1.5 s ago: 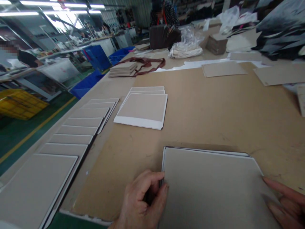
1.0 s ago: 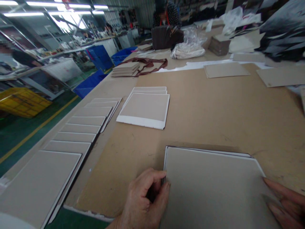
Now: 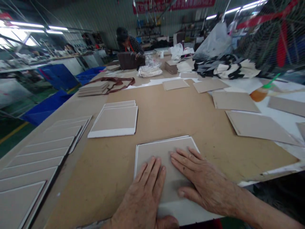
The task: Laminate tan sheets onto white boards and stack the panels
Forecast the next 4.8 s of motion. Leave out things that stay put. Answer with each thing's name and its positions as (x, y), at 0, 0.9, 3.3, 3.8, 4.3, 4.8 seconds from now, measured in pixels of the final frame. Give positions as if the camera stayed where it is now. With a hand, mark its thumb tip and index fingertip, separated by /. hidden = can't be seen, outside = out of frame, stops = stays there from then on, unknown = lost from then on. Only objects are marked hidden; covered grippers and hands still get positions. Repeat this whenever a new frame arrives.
tan sheet on white board panel: (173, 175) (178, 176) (117, 136) (119, 136) (118, 137) (107, 148)
tan and white laminated panel: (114, 121) (114, 121) (114, 121) (116, 114) (114, 112) (113, 114)
left hand: (176, 224)/(165, 169) outside/(162, 172) (108, 134)/(99, 128) (109, 136)/(93, 132) (106, 136)/(90, 133) (77, 139)/(72, 140)
right hand: (181, 190)/(171, 161) (191, 141)/(188, 141) (174, 128)/(173, 125) (133, 110)/(135, 111) (130, 101)/(131, 101) (128, 105)/(129, 106)

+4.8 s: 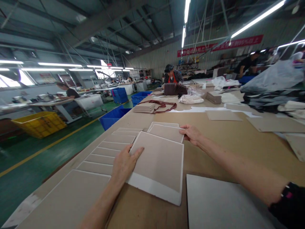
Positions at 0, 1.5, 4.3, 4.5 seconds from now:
tan sheet on white board panel: (157, 163) (164, 194) (169, 192) (169, 192)
tan and white laminated panel: (166, 133) (183, 124) (162, 142) (161, 143)
white board: hidden (173, 138) hidden (101, 200)
left hand: (141, 147)/(135, 146) (140, 177)/(134, 175) unknown
right hand: (178, 127)/(178, 128) (205, 118)/(205, 118) (173, 131)/(176, 131) (173, 132)/(175, 132)

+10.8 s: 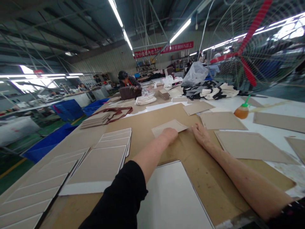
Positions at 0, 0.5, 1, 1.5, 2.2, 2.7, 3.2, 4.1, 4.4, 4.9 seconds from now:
tan sheet: (169, 128) (142, 119) (130, 143) (160, 191) outside (159, 214) (155, 207) (155, 197) (156, 197) (155, 203)
left hand: (177, 136)/(175, 133) (132, 122)/(133, 129) (129, 167)/(126, 172) (99, 186)/(109, 169) (126, 217)/(128, 203) (125, 203)/(129, 191) (126, 198)/(130, 187) (129, 199)/(131, 186) (129, 199)/(131, 186) (129, 195)/(128, 181)
right hand: (191, 126)/(193, 123) (180, 131)/(177, 131) (167, 142)/(171, 134) (195, 159)/(197, 147) (195, 199)/(193, 180) (185, 183)/(185, 171) (183, 180)/(184, 170) (182, 176)/(179, 168) (182, 176)/(179, 167) (183, 178)/(177, 169)

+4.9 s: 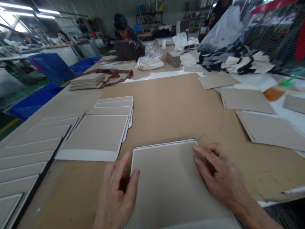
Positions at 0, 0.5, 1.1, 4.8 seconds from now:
white board: (164, 144) (164, 144) (181, 213) (102, 162)
tan sheet: (173, 186) (180, 202) (190, 213) (101, 147)
left hand: (136, 170)/(133, 155) outside/(164, 183) outside/(164, 192) (98, 138)/(87, 130)
right hand: (201, 159)/(193, 149) (202, 215)/(188, 170) outside/(223, 206) (211, 194)/(201, 187)

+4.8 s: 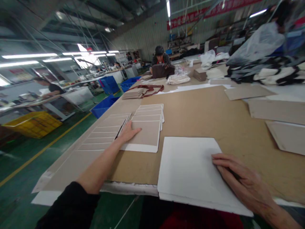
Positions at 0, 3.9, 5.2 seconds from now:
tan sheet: (247, 92) (195, 176) (197, 168)
left hand: (141, 128)/(136, 122) (165, 162)/(162, 154) (166, 149)/(167, 145)
right hand: (222, 170)/(215, 165) (254, 179)/(243, 163) (219, 151)/(218, 148)

